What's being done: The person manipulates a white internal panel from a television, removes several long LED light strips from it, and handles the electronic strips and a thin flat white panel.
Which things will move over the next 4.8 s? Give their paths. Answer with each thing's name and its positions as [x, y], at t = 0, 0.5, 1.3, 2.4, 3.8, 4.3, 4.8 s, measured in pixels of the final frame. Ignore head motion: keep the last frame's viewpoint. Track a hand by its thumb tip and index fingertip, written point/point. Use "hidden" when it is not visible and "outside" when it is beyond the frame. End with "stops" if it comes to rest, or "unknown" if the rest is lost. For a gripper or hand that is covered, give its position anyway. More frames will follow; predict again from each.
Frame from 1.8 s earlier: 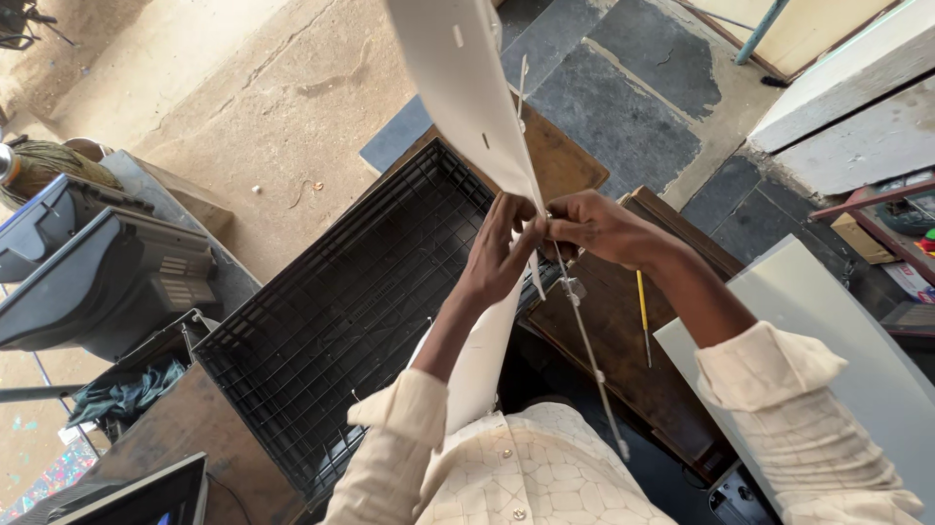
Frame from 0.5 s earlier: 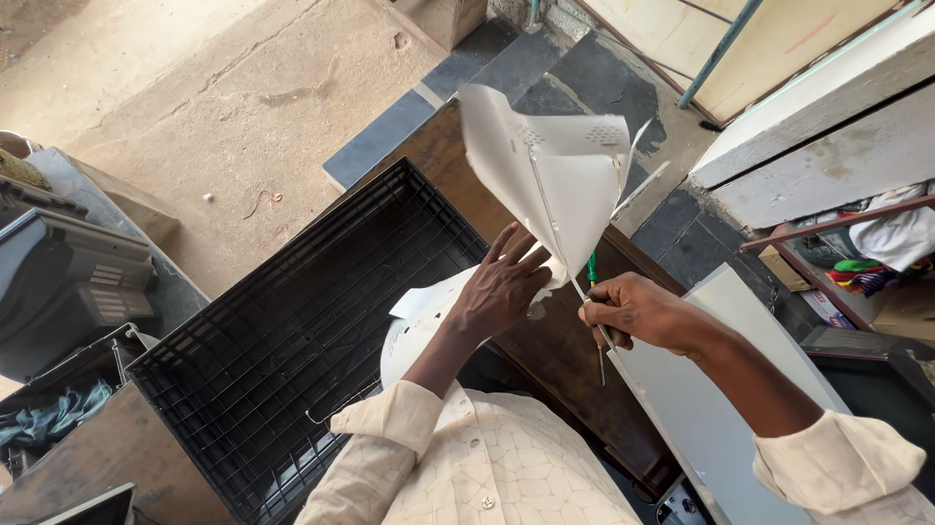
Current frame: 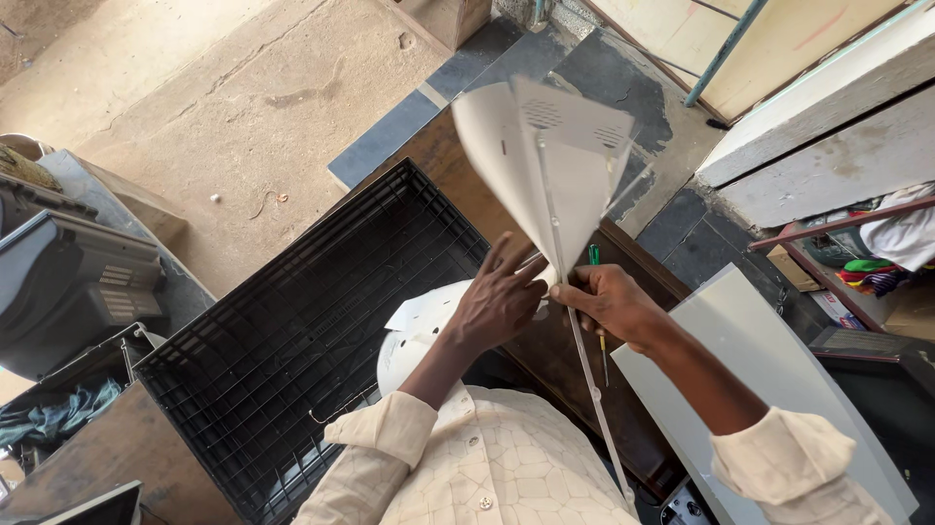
white perforated reflector sheet: [544, 226] [550, 235] [566, 261] [550, 263] [543, 256] [546, 268] [555, 281]
long white LED strip: [576, 324] [592, 337] [623, 357] [604, 362] [596, 354] [597, 358] [642, 395]
long white LED strip: [625, 193] [630, 195] [646, 216] hidden hidden [640, 229] [657, 256]
left hand: [546, 309]/[550, 288] [542, 301]/[554, 270] [540, 286]/[550, 278] [585, 355]/[572, 301] [564, 310]/[563, 309] [567, 298]/[560, 310] [556, 316]/[569, 298]
right hand: [553, 292]/[562, 309] [560, 292]/[565, 311] [589, 316]/[604, 333] [581, 337]/[595, 352] [572, 314]/[572, 323] [564, 322]/[569, 335] [589, 333]/[603, 353]

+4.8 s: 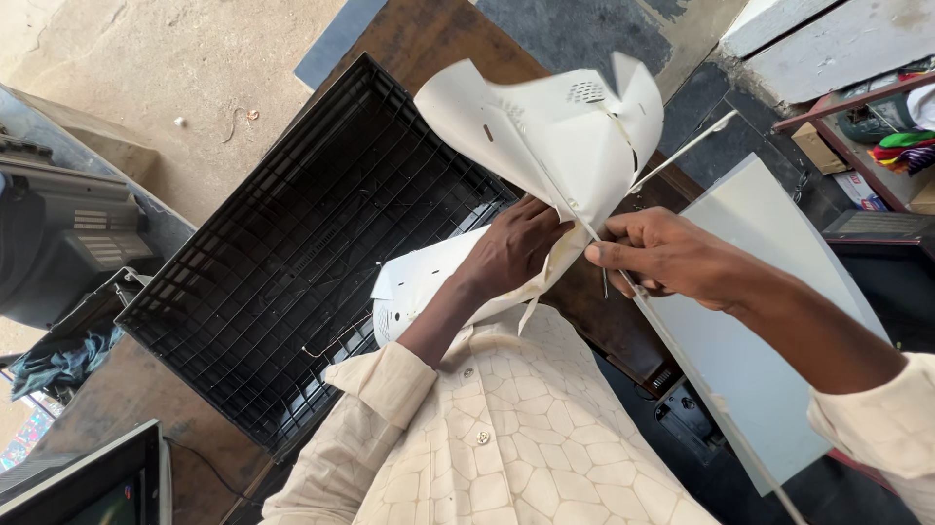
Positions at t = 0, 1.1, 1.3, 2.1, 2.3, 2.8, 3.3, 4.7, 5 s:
white perforated reflector sheet: [555, 197] [550, 239] [549, 241] [525, 258] [525, 263] [526, 268] [500, 248] [374, 172] [364, 158]
long white LED strip: [650, 314] [654, 324] [616, 305] [587, 284] [595, 293] [607, 295] [687, 312] [654, 289] [602, 211]
long white LED strip: [672, 157] [645, 149] [644, 217] [612, 174] [625, 174] [622, 175] [604, 182] [411, 176] [412, 173]
left hand: [557, 235]/[571, 214] [553, 241]/[546, 225] [573, 214]/[535, 230] [555, 224]/[559, 225] [553, 228]/[561, 228] [550, 239]/[559, 234] [514, 239]/[519, 225] [281, 103]/[287, 110] [273, 104]/[280, 110]
right hand: [592, 251]/[608, 272] [604, 284]/[621, 300] [584, 286]/[615, 302] [554, 244]/[568, 256] [558, 242]/[562, 258] [556, 248]/[579, 273] [618, 247]/[640, 278] [638, 217]/[655, 214] [485, 193]/[490, 182]

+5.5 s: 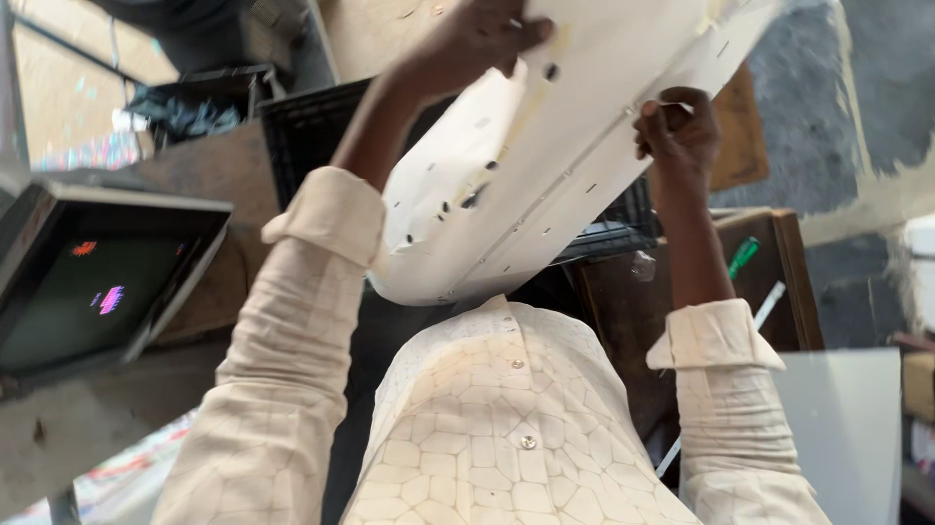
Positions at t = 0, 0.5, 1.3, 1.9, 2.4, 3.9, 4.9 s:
white perforated reflector sheet: [548, 131] [599, 126] [604, 187] [628, 168] [563, 166] [556, 129] [501, 159]
long white LED strip: [592, 150] [597, 160] [655, 219] [671, 201] [588, 207] [509, 198] [517, 196]
left hand: [548, 34]/[544, 28] [649, 60]/[644, 61] [448, 274]/[421, 275] [479, 251]/[471, 246] [468, 219]/[478, 226] [496, 212]/[491, 191] [505, 211]/[517, 201]
right hand: [648, 109]/[662, 104] [683, 109]/[686, 115] [820, 156]/[808, 170] [875, 135]/[853, 151] [554, 251]/[549, 223] [493, 215]/[483, 193] [506, 210]/[504, 191]

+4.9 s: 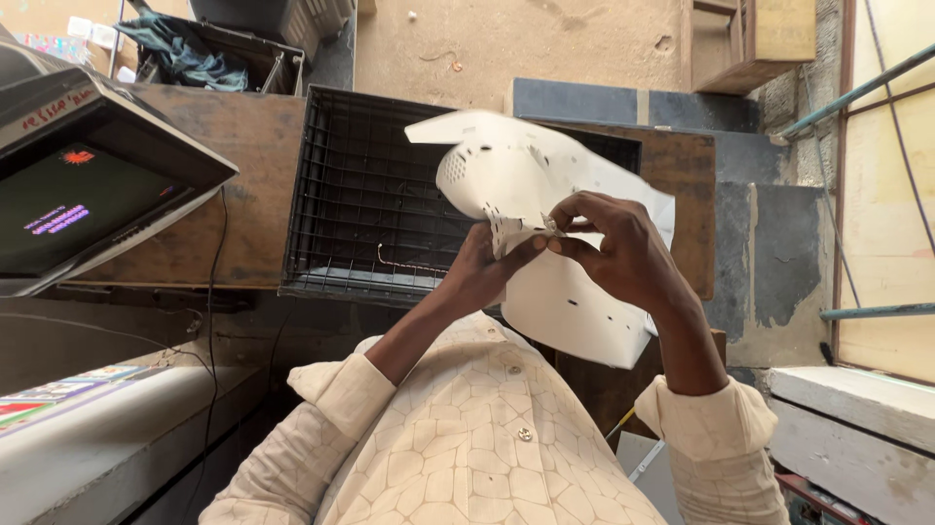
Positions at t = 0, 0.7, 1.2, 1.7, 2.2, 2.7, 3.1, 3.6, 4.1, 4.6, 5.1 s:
white perforated reflector sheet: [548, 197] [548, 198] [556, 186] [534, 184] [545, 183] [585, 200] [561, 134] [526, 135] [534, 145] [552, 150] [569, 190]
long white LED strip: [562, 233] [622, 179] [626, 150] [598, 172] [588, 186] [684, 200] [692, 166] [612, 207] [718, 193] [740, 184] [662, 186]
left hand: [542, 243]/[546, 238] [504, 234]/[539, 220] [606, 276]/[593, 246] [559, 222]/[560, 204] [562, 188]/[547, 176] [505, 155]/[477, 140] [554, 257]/[539, 232] [535, 229]/[545, 227] [521, 205]/[512, 187] [498, 197]/[496, 178] [547, 242]/[554, 235]
right hand: [548, 243]/[552, 225] [601, 198]/[614, 170] [606, 140]/[622, 112] [586, 181]/[592, 160] [581, 203]/[595, 188] [679, 190]/[682, 179] [697, 152]/[703, 128] [578, 228]/[589, 221] [610, 220]/[614, 211] [635, 224]/[645, 208] [588, 220]/[605, 213]

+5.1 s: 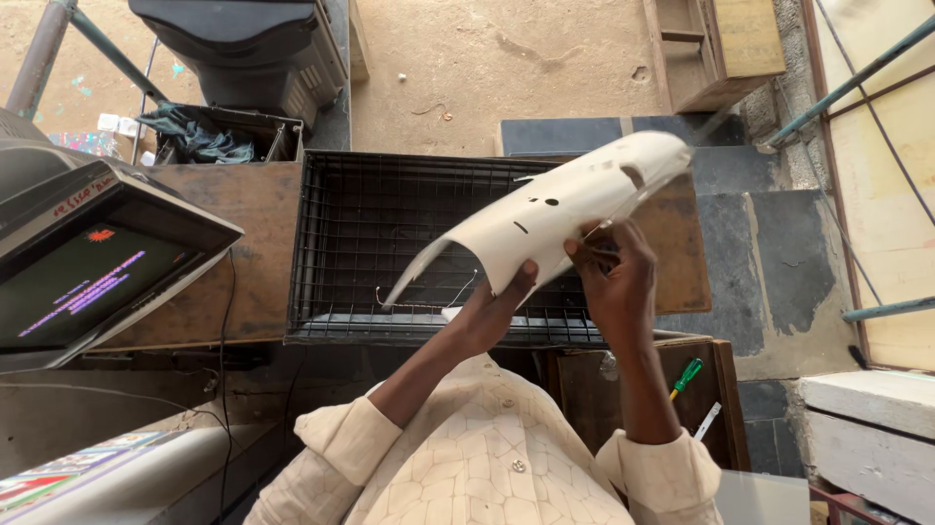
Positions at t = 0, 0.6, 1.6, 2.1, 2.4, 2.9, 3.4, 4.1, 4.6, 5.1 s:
white perforated reflector sheet: [548, 216] [572, 240] [549, 217] [535, 229] [530, 232] [533, 234] [549, 223] [551, 229] stops
long white LED strip: [628, 204] [672, 190] [597, 240] [643, 170] [581, 239] [634, 182] [706, 171] [744, 198] [751, 199] [744, 224]
left hand: [530, 265]/[540, 259] [497, 247]/[523, 247] [516, 253]/[541, 254] [475, 254]/[514, 251] [475, 247]/[515, 247] [473, 252]/[516, 249] [483, 257]/[530, 252] [478, 256]/[537, 250] [471, 261]/[529, 254] [464, 262]/[516, 249]
right hand: [565, 241]/[580, 234] [579, 252]/[593, 241] [570, 259]/[597, 231] [564, 251]/[578, 232] [556, 259]/[573, 245] [574, 257]/[578, 244] [598, 266]/[601, 247] [612, 261]/[621, 239] [621, 257]/[629, 236] [630, 258]/[641, 241]

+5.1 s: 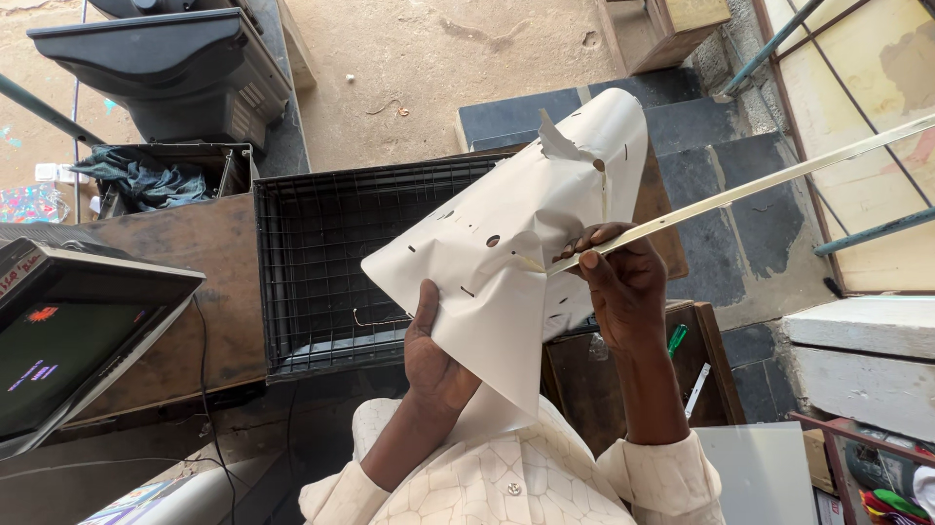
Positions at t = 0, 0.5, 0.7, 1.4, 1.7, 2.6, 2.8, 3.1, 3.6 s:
white perforated reflector sheet: [511, 241] [501, 236] [500, 236] [492, 261] [499, 260] [508, 252] [514, 254] [525, 257] [530, 258]
long white LED strip: [694, 210] [558, 194] [546, 200] [551, 219] [579, 222] [641, 218] [653, 224] [641, 246] [672, 247]
left hand: [424, 284]/[475, 263] [491, 305]/[504, 289] [483, 271]/[495, 271] [459, 280]/[495, 277] [461, 285]/[496, 283] [438, 266]/[488, 267] [447, 273]/[486, 270] [451, 277]/[492, 276] [448, 276]/[491, 277]
right hand: [588, 258]/[596, 239] [537, 242]/[549, 219] [524, 249]/[539, 232] [547, 260]/[532, 252] [562, 258]/[544, 243] [633, 231]/[624, 226] [648, 230]/[638, 212] [661, 230]/[656, 215] [711, 229]/[708, 214]

